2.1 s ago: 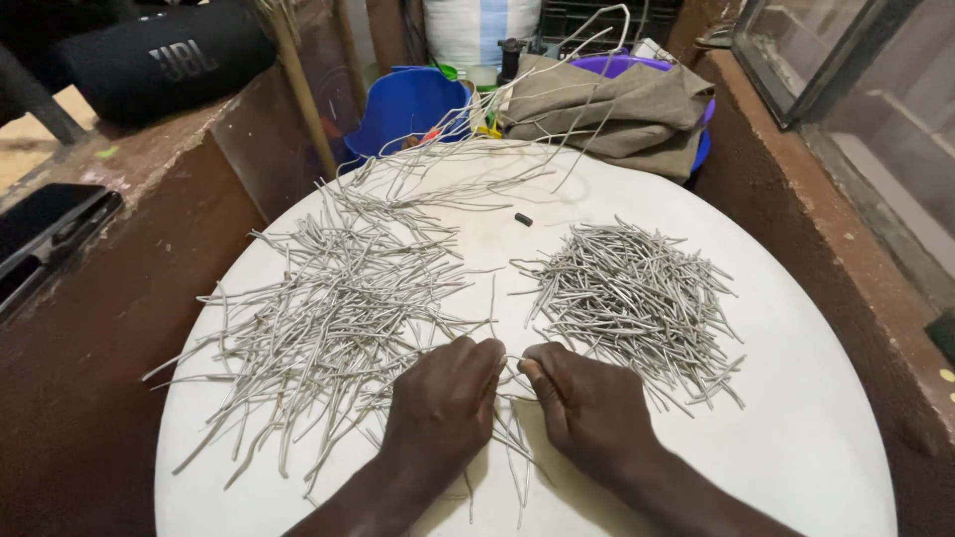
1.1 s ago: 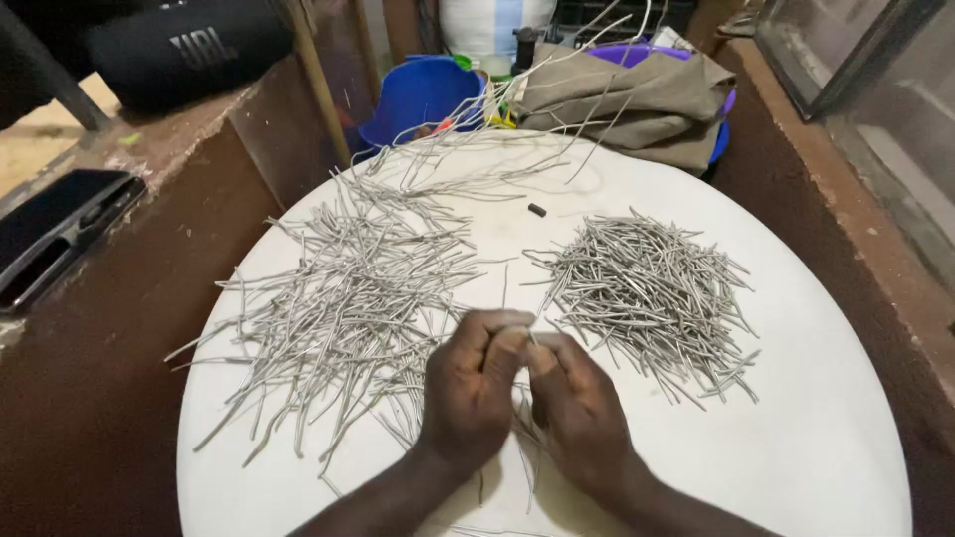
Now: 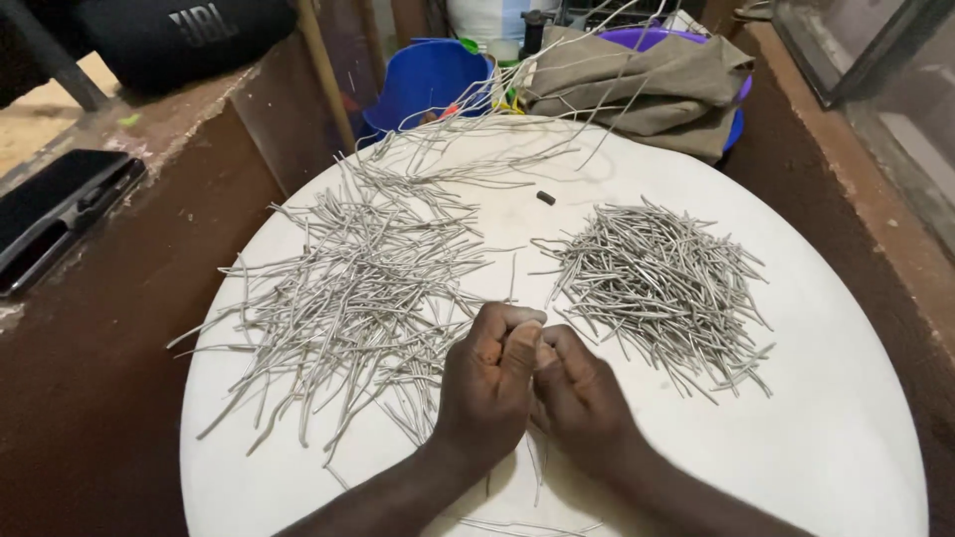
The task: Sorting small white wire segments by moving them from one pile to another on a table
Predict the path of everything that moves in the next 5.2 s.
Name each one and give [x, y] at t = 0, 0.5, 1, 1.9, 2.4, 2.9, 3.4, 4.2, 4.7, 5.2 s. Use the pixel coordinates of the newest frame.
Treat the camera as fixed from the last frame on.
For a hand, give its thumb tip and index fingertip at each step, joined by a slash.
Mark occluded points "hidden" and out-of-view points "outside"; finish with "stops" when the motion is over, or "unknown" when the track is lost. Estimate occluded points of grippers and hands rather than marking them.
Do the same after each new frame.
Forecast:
white wire segment: [540, 331] [560, 349] hidden hidden hidden hidden hidden hidden hidden hidden
white wire segment: hidden hidden hidden hidden [382, 315] [485, 327] [522, 330] [541, 319] [538, 357] [538, 377]
left hand: [530, 332]/[536, 333] [548, 344]/[566, 338] [314, 261]/[311, 266] [359, 331]/[333, 339] [355, 327]/[381, 313] [447, 333]/[460, 319] [490, 339]/[501, 325] [530, 338]/[533, 324] [510, 376]/[525, 367] [516, 395]/[519, 388]
right hand: [541, 354]/[538, 375] [529, 358]/[535, 401] [649, 251]/[668, 251] [581, 295]/[572, 284] [572, 308]/[564, 297] [542, 342]/[520, 333] [546, 342]/[550, 332] [552, 324]/[550, 377] [551, 364]/[596, 395] [552, 384]/[601, 413]

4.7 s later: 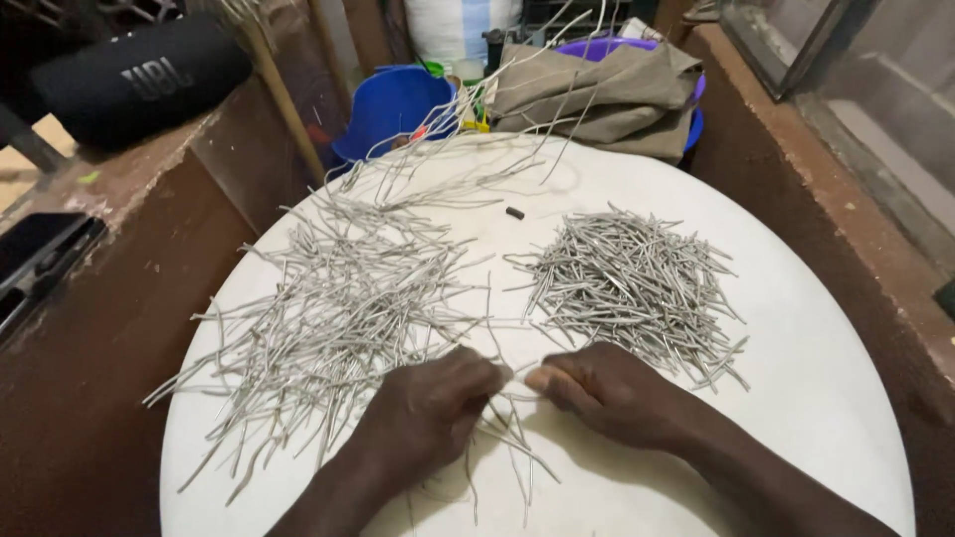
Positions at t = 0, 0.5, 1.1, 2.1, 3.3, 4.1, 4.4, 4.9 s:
white wire segment: [518, 373] [522, 393] [523, 366] [510, 363] [504, 357] [525, 343] hidden hidden
left hand: [491, 395]/[504, 385] [500, 413]/[502, 406] [474, 387]/[514, 359] [488, 373]/[496, 354] [489, 350]/[510, 358] [520, 361]/[535, 320] [329, 297]/[324, 273] [340, 303]/[335, 299]
right hand: [532, 379]/[579, 405] [536, 398]/[588, 422] [556, 344]/[528, 328] [530, 365]/[536, 378] [513, 371]/[519, 393] [514, 368]/[507, 399] [618, 268]/[625, 264] [580, 295]/[584, 273]

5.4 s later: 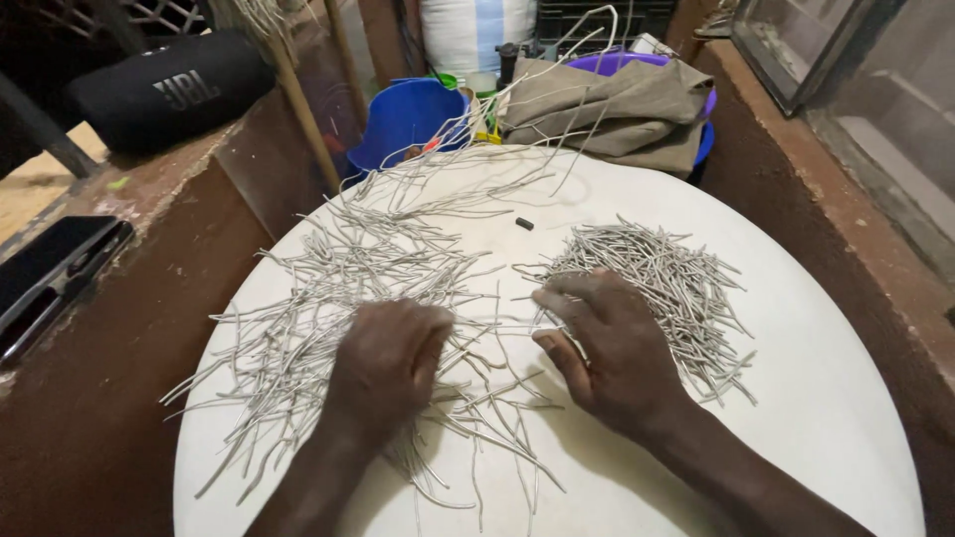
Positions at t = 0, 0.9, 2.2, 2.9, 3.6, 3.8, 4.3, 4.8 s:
white wire segment: [466, 321] [510, 345] [525, 352] [502, 380] [505, 343] [507, 360] [522, 387] [535, 383]
left hand: [443, 328]/[444, 324] [469, 349]/[479, 341] [489, 370]/[489, 372] [461, 390]/[443, 407] [445, 346]/[447, 349] [462, 345]/[461, 369] [506, 390]/[501, 411] [518, 383]/[525, 415]
right hand: [539, 335]/[538, 305] [544, 350]/[561, 396] [553, 348]/[578, 386] [550, 367]/[561, 377] [562, 352]/[548, 334] [555, 368]/[538, 352] [543, 392]/[529, 380] [552, 377]/[563, 379]

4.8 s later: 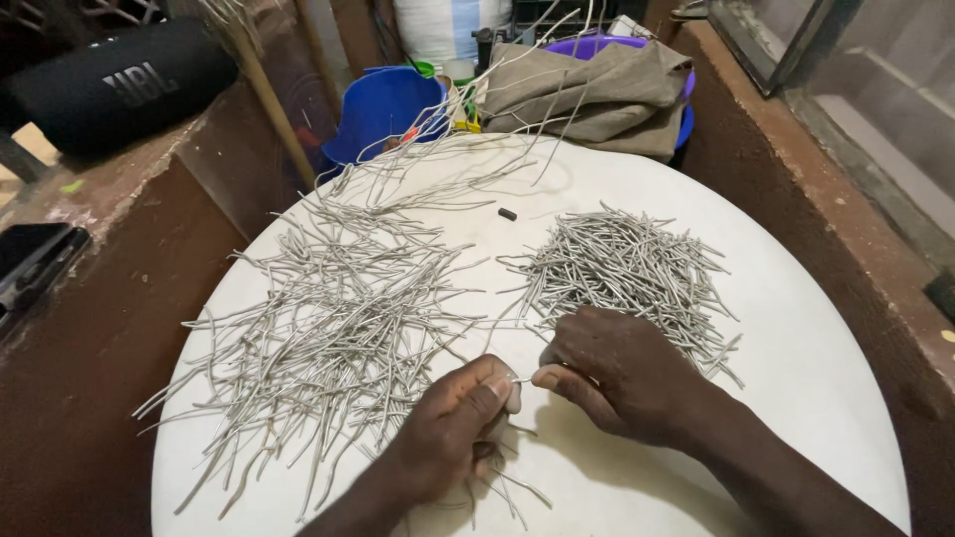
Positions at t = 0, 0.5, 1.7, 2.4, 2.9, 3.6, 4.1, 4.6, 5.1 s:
white wire segment: [522, 380] [499, 359] [524, 396] [509, 363] [525, 411] [515, 362] hidden hidden hidden
left hand: [505, 381]/[514, 413] [484, 362]/[494, 382] [501, 406]/[500, 404] [497, 376]/[494, 383] [502, 416]/[498, 410] [496, 375]/[506, 381] [487, 363]/[505, 332] [383, 316]/[364, 300] [371, 311]/[369, 304]
right hand: [539, 375]/[551, 374] [512, 363]/[509, 390] [539, 395]/[560, 414] [524, 380]/[531, 400] [543, 420]/[557, 426] [539, 374]/[520, 375] [545, 353]/[527, 358] [608, 265]/[626, 239] [578, 295]/[578, 272]

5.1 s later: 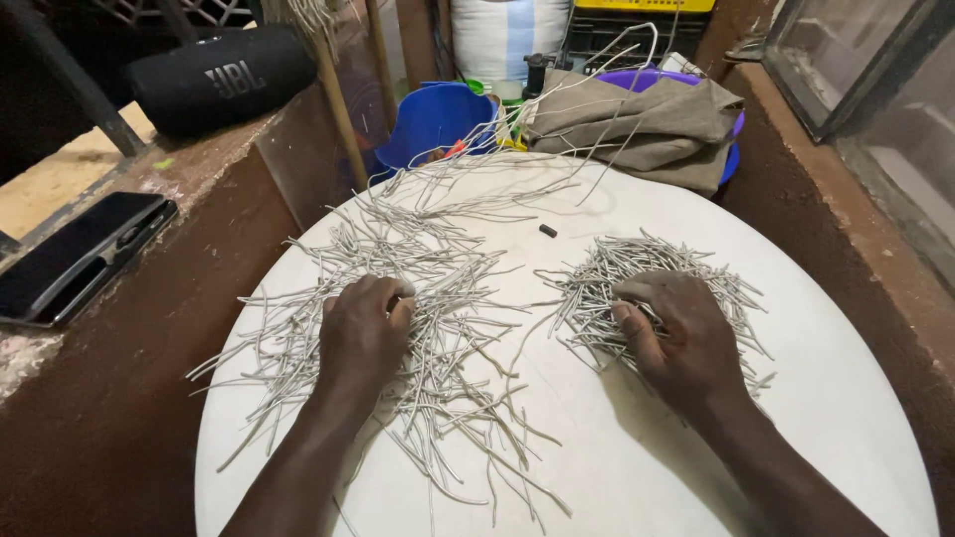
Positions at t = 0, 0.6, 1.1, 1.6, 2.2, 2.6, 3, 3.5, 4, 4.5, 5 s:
white wire segment: hidden [536, 356] [539, 361] [551, 377] [539, 367] [537, 386] [550, 431] [548, 393] [546, 410] [542, 399] [540, 403]
left hand: [412, 305]/[411, 298] [517, 358]/[523, 341] [523, 362]/[526, 370] [531, 379]/[533, 386] [530, 370]/[533, 373] [525, 395]/[523, 399] [528, 415]/[528, 444] [531, 389]/[530, 396] [533, 414]/[527, 413] [530, 412]/[513, 416] [533, 425]/[519, 426]
right hand: [615, 311]/[618, 290] [562, 367]/[567, 367] [558, 367]/[553, 358] [566, 394]/[562, 402] [545, 387]/[548, 405] [550, 409]/[548, 425] [549, 449]/[588, 459] [548, 402]/[564, 431] [566, 399]/[568, 417] [557, 396]/[586, 413] [555, 403]/[574, 421]

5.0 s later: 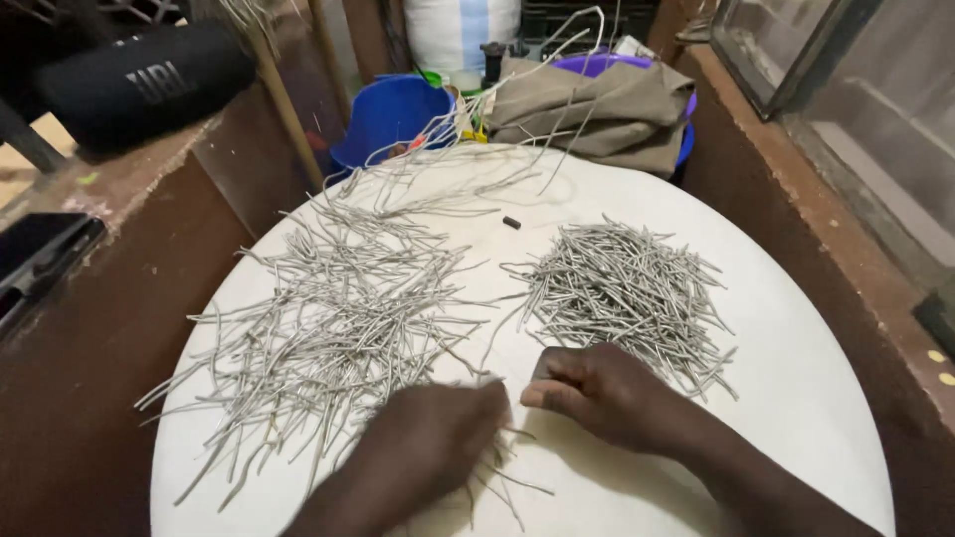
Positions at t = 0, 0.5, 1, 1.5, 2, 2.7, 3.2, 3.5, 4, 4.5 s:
white wire segment: [513, 400] [520, 404] [522, 390] [501, 410] [485, 384] [456, 362] [508, 365] [500, 361] [518, 393] [498, 356]
left hand: [506, 423]/[493, 425] [521, 418]/[509, 411] [513, 391]/[501, 405] [489, 416]/[472, 414] [464, 387]/[467, 388] [430, 323]/[429, 325] [488, 383]/[494, 370] [484, 366]/[484, 364] [501, 407]/[498, 394] [485, 360]/[485, 356]
right hand: [528, 398]/[548, 414] [527, 416]/[534, 420] [529, 382]/[535, 405] [516, 406]/[545, 415] [513, 395]/[522, 414] [491, 406]/[475, 410] [528, 370]/[537, 390] [522, 365]/[512, 387] [536, 399]/[545, 423] [513, 371]/[509, 400]

